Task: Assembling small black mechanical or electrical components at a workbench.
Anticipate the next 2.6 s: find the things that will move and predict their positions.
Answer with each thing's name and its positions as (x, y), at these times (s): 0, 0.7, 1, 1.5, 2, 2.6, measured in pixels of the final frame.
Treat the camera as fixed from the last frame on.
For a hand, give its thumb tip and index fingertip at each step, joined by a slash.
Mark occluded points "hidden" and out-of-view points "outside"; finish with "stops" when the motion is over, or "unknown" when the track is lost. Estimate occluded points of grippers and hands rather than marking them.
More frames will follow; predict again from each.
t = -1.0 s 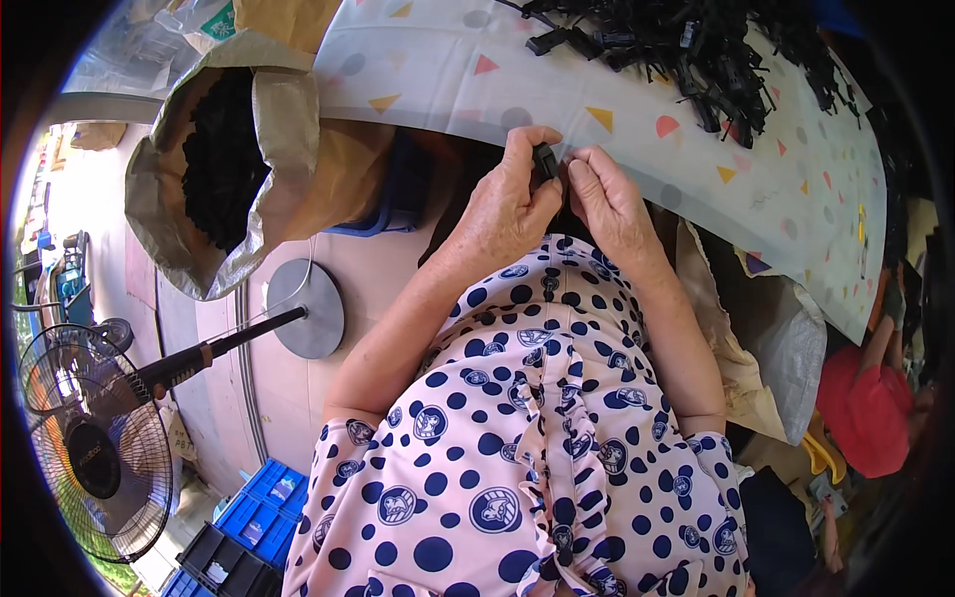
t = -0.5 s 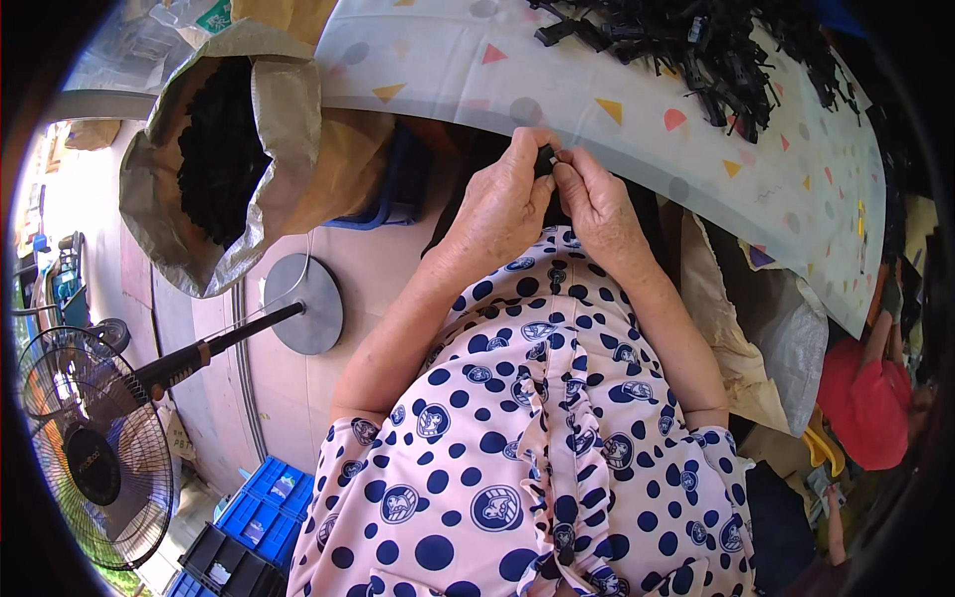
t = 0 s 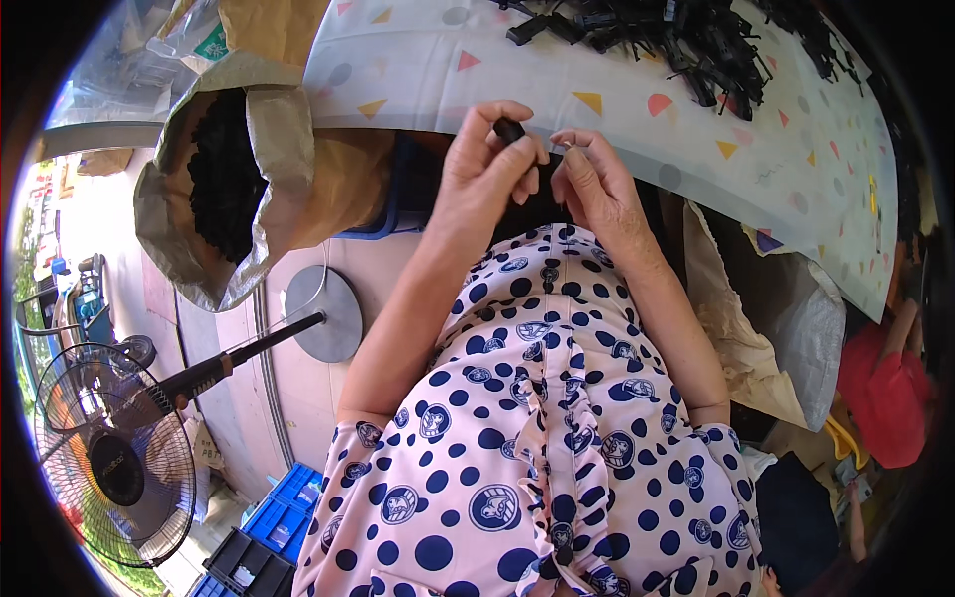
small black plastic component: (510, 133) (563, 177) (543, 170) (521, 158) (494, 156) (500, 210)
thin metal blade tool: (563, 145) (596, 150) (576, 143) hidden hidden outside
small black plastic component: (527, 30) (527, 30) (527, 30) (527, 30) (527, 30) outside
left hand: (531, 145)/(532, 115) (564, 185)/(584, 156) (549, 186)/(559, 148) (519, 175)/(524, 136) (496, 175)/(497, 131) (498, 169)/(507, 178)
right hand: (568, 152)/(551, 153) (571, 166)/(555, 160) (559, 155)/(539, 148) (534, 159)/(514, 160) (506, 151)/(495, 141) outside

